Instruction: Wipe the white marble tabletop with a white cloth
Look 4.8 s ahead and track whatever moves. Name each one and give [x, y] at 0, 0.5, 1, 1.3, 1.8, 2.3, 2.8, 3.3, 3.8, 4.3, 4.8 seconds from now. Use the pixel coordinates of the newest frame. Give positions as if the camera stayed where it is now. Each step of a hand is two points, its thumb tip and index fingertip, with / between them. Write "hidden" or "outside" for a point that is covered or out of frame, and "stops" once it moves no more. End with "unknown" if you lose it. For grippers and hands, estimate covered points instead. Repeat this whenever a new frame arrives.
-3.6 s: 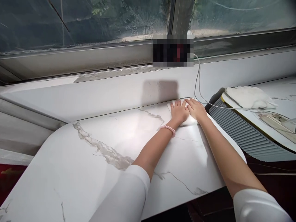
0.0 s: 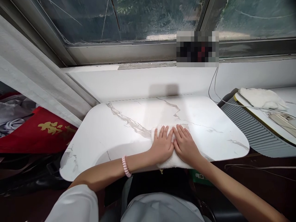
white folded cloth: [172, 146] [163, 110] [161, 108] [158, 126] [147, 154] [139, 115] [135, 109] [129, 133] [116, 153] [117, 114] [105, 113]
left hand: [172, 141]/[172, 130] [161, 105]/[162, 101] [159, 104]/[159, 99] [157, 122]/[158, 114] [145, 148]/[147, 136] [137, 110]/[138, 104] [133, 104]/[134, 99] [127, 128]/[129, 120] [114, 147]/[117, 135] [115, 109]/[117, 103] [103, 108]/[106, 103]
right hand: [175, 138]/[172, 128] [164, 104]/[162, 101] [162, 103]/[160, 99] [160, 121]/[158, 114] [148, 148]/[144, 135] [140, 109]/[139, 103] [135, 104]/[135, 99] [130, 128]/[129, 120] [117, 148]/[115, 135] [117, 109]/[117, 103] [103, 108]/[106, 102]

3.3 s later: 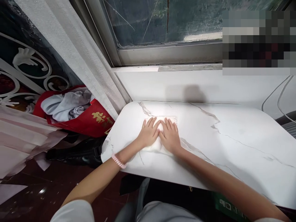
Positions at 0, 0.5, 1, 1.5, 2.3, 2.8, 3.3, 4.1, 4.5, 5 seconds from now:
white folded cloth: [159, 134] [147, 153] [147, 113] [136, 110] [133, 148] [144, 138] [162, 111] [185, 153] [189, 150] [189, 114]
left hand: [158, 129]/[160, 122] [145, 146]/[148, 135] [146, 108]/[149, 103] [136, 106]/[138, 101] [132, 140]/[134, 130] [143, 135]/[145, 126] [161, 106]/[162, 101] [186, 146]/[184, 133] [190, 145]/[188, 132] [189, 109]/[190, 104]
right hand: [161, 130]/[160, 121] [149, 148]/[147, 134] [148, 109]/[149, 103] [137, 106]/[139, 100] [134, 142]/[135, 130] [145, 134]/[145, 124] [164, 104]/[162, 101] [189, 146]/[183, 134] [194, 143]/[188, 132] [194, 109]/[189, 104]

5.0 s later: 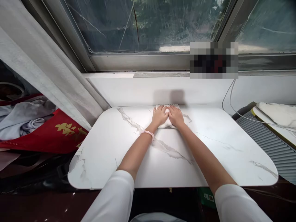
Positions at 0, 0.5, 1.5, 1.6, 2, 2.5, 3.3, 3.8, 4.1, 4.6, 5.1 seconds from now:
white folded cloth: [167, 117] [169, 120] [194, 136] [194, 129] [195, 118] [197, 124] [224, 147] [217, 121] [216, 123] [209, 161] [191, 137]
left hand: [166, 113]/[167, 108] [169, 116]/[169, 110] [195, 130]/[193, 122] [195, 123]/[194, 117] [195, 113]/[195, 108] [198, 119]/[197, 114] [227, 144]/[225, 133] [219, 116]/[218, 111] [218, 119]/[217, 113] [213, 157]/[211, 143] [193, 132]/[193, 124]
right hand: [171, 113]/[167, 108] [173, 116]/[169, 112] [198, 130]/[193, 123] [198, 124]/[193, 118] [199, 113]/[194, 109] [201, 120]/[197, 115] [229, 141]/[223, 134] [222, 115]/[216, 110] [221, 117]/[217, 112] [214, 153]/[210, 141] [195, 129]/[192, 122]

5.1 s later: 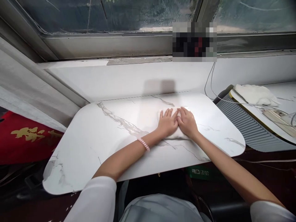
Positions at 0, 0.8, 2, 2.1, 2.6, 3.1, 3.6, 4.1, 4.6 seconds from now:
white folded cloth: [175, 124] [167, 107] [136, 113] [136, 110] [116, 111] [104, 137] [80, 162] [106, 115] [120, 121]
left hand: [177, 119]/[177, 111] [167, 103]/[167, 98] [131, 108]/[133, 103] [131, 104]/[133, 99] [112, 104]/[114, 100] [98, 133]/[101, 124] [77, 153]/[82, 141] [103, 110]/[104, 104] [118, 117]/[119, 109]
right hand: [179, 116]/[176, 109] [170, 102]/[168, 97] [136, 109]/[134, 103] [136, 105]/[134, 99] [116, 105]/[117, 100] [102, 135]/[101, 125] [76, 156]/[80, 140] [100, 110]/[103, 104] [116, 119]/[118, 111]

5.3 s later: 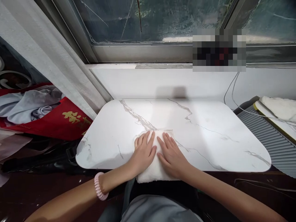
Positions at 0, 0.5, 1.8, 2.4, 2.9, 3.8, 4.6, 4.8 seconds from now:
white folded cloth: [155, 155] [164, 112] [194, 149] [196, 110] [202, 118] [231, 141] [210, 111] [213, 116]
left hand: [154, 146]/[156, 133] [162, 106]/[163, 102] [198, 140]/[195, 129] [196, 103]/[195, 101] [203, 112]/[202, 107] [237, 137]/[233, 126] [214, 106]/[213, 101] [216, 113]/[214, 106]
right hand: [159, 150]/[157, 137] [167, 106]/[165, 102] [199, 138]/[195, 130] [199, 104]/[195, 100] [205, 112]/[203, 107] [236, 133]/[230, 124] [216, 105]/[212, 100] [217, 111]/[214, 105]

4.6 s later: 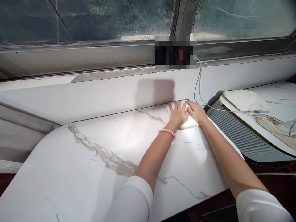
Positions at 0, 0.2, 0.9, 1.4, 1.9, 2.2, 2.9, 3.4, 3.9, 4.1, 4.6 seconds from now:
white folded cloth: [185, 115] [187, 121] [187, 175] [163, 131] [158, 118] [158, 137] [133, 155] [127, 124] [111, 165] [98, 216] [69, 178]
left hand: [187, 111]/[185, 104] [189, 118]/[187, 110] [190, 171]/[187, 152] [161, 125]/[162, 119] [156, 113]/[156, 109] [156, 132]/[155, 124] [130, 147]/[132, 136] [124, 118]/[126, 113] [106, 161]/[109, 147] [93, 207]/[100, 182] [63, 172]/[71, 156]
right hand: [188, 108]/[184, 102] [190, 115]/[186, 109] [191, 164]/[188, 148] [165, 122]/[164, 116] [160, 111]/[158, 107] [158, 129]/[157, 121] [132, 145]/[132, 135] [126, 116]/[124, 114] [112, 159]/[108, 148] [103, 210]/[94, 186] [63, 178]/[65, 161]

